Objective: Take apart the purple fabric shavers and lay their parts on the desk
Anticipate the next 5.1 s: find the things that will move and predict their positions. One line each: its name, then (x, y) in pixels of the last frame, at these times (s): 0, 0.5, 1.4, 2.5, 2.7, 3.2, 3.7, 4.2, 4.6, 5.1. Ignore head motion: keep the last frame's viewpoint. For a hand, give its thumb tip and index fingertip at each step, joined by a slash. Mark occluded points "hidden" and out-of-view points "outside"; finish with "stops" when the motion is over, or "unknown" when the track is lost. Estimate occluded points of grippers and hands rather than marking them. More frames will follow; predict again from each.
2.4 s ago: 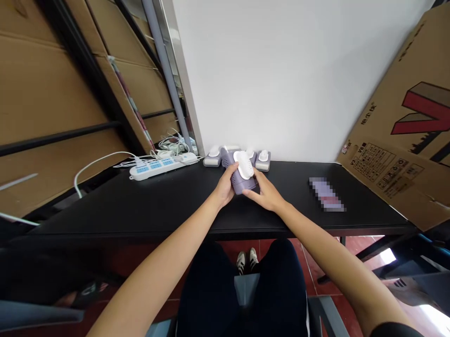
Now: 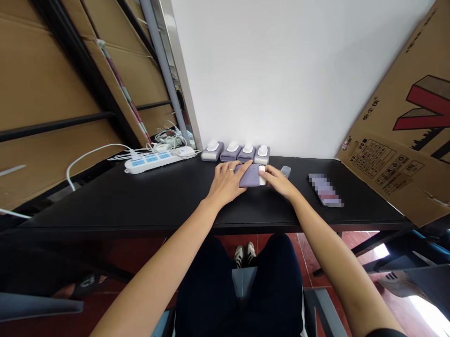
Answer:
purple and white fabric shaver body: (250, 175) (251, 172) (246, 169) (251, 168) (251, 167) (249, 167) (249, 165) (245, 170) (244, 171) (237, 174)
small white roller: (262, 175) (263, 173) (256, 178) (259, 177) (259, 178) (258, 180) (258, 185) (291, 171) (294, 175) (297, 176)
left hand: (243, 184)/(250, 161) (253, 185)/(254, 163) (248, 183)/(249, 170) (251, 184)/(252, 170) (248, 182)/(251, 169) (245, 180)/(250, 169) (243, 181)/(249, 168) (233, 175)/(240, 166) (227, 171)/(231, 164) (218, 167)/(220, 164)
right hand: (259, 171)/(261, 176) (261, 181)/(261, 172) (261, 183)/(254, 174) (254, 182)/(257, 171) (255, 183)/(255, 169) (256, 185)/(252, 178) (258, 189)/(254, 183) (283, 168)/(283, 168) (292, 175)/(295, 172) (258, 163)/(257, 161)

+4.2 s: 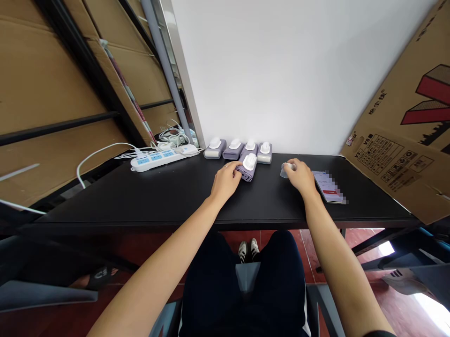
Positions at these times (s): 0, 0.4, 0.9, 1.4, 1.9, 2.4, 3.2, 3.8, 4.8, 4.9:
purple and white fabric shaver body: (247, 167) (247, 168) (239, 171) (240, 172) (241, 173) (241, 173) (241, 173) (239, 174) (232, 170) (232, 170)
purple end housing: hidden hidden (256, 170) (257, 171) (258, 172) (259, 172) (259, 172) (257, 173) (264, 168) (265, 168)
left hand: (235, 172)/(242, 164) (229, 168)/(233, 162) (221, 165)/(223, 161) (221, 163)/(223, 161) (224, 155)/(230, 166) (225, 155)/(230, 165) (225, 156)/(231, 165) (225, 156)/(229, 165) (218, 154)/(222, 162) (218, 154)/(223, 162)
right hand: (286, 165)/(286, 165) (295, 172)/(298, 169) (260, 160)/(259, 158) (253, 170)/(255, 169) (256, 172)/(257, 169) (256, 173)/(257, 170) (256, 172)/(258, 169) (254, 175)/(258, 170) (263, 167)/(263, 166) (264, 166)/(263, 164)

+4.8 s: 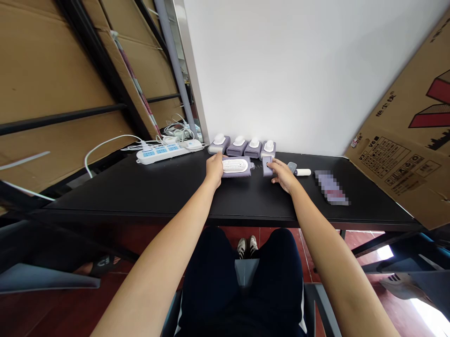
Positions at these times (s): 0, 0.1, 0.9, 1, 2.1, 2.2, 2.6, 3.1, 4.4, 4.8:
purple and white fabric shaver body: (236, 167) (236, 167) (234, 166) (234, 166) (225, 165) stops
purple end housing: (267, 166) (269, 166) (278, 162) (280, 162) (281, 162) (280, 162) (278, 163) (278, 162) hidden (281, 168)
small purple slotted plate: hidden hidden (251, 164) (251, 164) (252, 167) (252, 169) (250, 171) (250, 166) (253, 177) (252, 177)
left hand: (223, 150)/(226, 158) (223, 150)/(226, 158) (221, 153)/(225, 157) (221, 153)/(224, 157) (211, 154)/(215, 157) (213, 156)/(215, 158) (212, 159)/(215, 160) (210, 147)/(214, 146) (256, 181)/(262, 160) (256, 183)/(261, 161)
right hand: (267, 165)/(267, 164) (268, 164)/(267, 162) (279, 159)/(276, 153) (282, 158)/(279, 153) (284, 158)/(281, 153) (284, 158)/(281, 154) (282, 159)/(278, 155) (282, 159)/(278, 155) (257, 171)/(255, 173) (255, 177)/(255, 177)

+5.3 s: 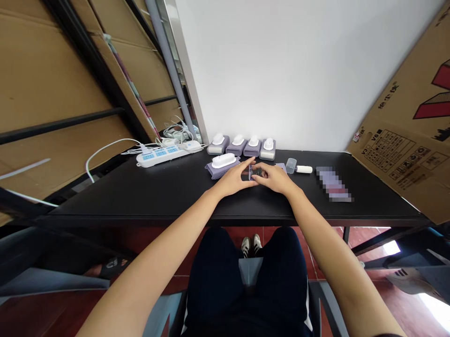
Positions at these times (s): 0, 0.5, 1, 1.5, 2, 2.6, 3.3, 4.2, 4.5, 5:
purple end housing: (281, 167) (281, 167) (281, 167) (281, 167) (272, 172) (261, 179) (252, 169) stops
metal coil spring: (258, 172) (257, 171) (256, 172) (258, 168) (263, 159) (264, 169) (279, 158) (283, 158) (281, 160) (281, 152)
small purple slotted plate: (250, 172) (249, 170) (247, 173) (248, 182) stops
left hand: (257, 183)/(256, 158) (256, 175)/(256, 163) (247, 156)/(253, 174) (253, 165)/(253, 170) (252, 165)/(252, 165) (265, 191)/(263, 166) (256, 180)/(256, 150) (253, 184)/(256, 158) (256, 184)/(257, 158) (257, 178)/(255, 158)
right hand: (255, 178)/(252, 170) (254, 175)/(250, 169) (250, 177)/(247, 170) (253, 173)/(251, 166) (257, 163)/(258, 154) (267, 153)/(268, 151) (254, 167)/(259, 168) (259, 168)/(259, 167) (256, 170)/(260, 170) (255, 164)/(262, 172)

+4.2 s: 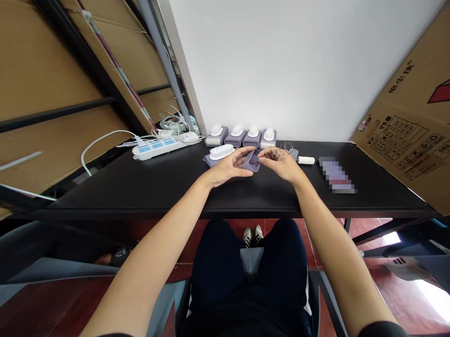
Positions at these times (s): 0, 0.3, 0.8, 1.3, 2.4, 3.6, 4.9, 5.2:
purple end housing: (252, 161) (251, 161) (251, 162) (247, 162) (241, 168) (241, 166) (243, 156) (253, 161)
metal coil spring: (283, 148) (282, 151) (281, 142) (277, 148) (269, 155) (281, 147) (275, 156) (293, 167)
left hand: (252, 176)/(255, 148) (256, 175)/(256, 149) (256, 169)/(254, 149) (244, 146)/(248, 161) (244, 150)/(247, 168) (248, 148)/(247, 170) (247, 164)/(244, 151) (253, 170)/(254, 157)
right hand: (259, 159)/(258, 158) (255, 162)/(259, 161) (254, 154)/(262, 164) (248, 156)/(252, 170) (245, 163)/(250, 171) (255, 152)/(261, 165) (279, 163)/(281, 160) (257, 156)/(259, 147)

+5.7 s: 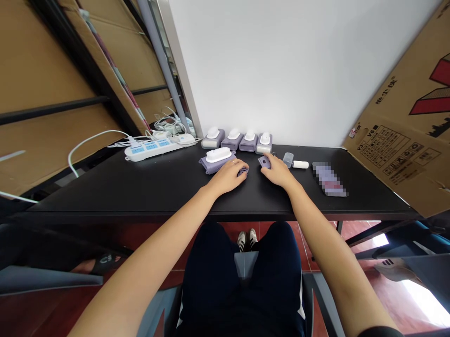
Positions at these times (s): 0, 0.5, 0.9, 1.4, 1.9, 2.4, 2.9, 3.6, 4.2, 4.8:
purple and white fabric shaver body: (217, 160) (217, 160) (217, 160) (217, 160) (217, 160) (217, 160) (217, 160) (222, 157) (251, 171) (257, 151)
small white roller: (300, 165) (300, 165) (296, 164) hidden hidden hidden hidden (309, 168) stops
purple end housing: (264, 162) (267, 161) (272, 162) (277, 160) (283, 158) stops
small purple slotted plate: (243, 171) (253, 174) (266, 171) (269, 168) (273, 165) (278, 162) (284, 172) (289, 171) stops
left hand: (246, 173)/(249, 169) (257, 177)/(258, 171) (267, 174)/(267, 168) (273, 170)/(271, 163) (285, 167)/(278, 158) (279, 165)/(276, 161) (285, 178)/(284, 173) (234, 159)/(224, 139) (251, 165)/(247, 148) (233, 136)/(247, 138)
right hand: (264, 169)/(262, 154) (269, 163)/(270, 156) (296, 165)/(291, 154) (293, 165)/(290, 154) (299, 160)/(299, 155) (292, 159)/(291, 153) (294, 156)/(290, 148) (288, 152)/(285, 147) (247, 167)/(246, 149) (265, 138)/(259, 146)

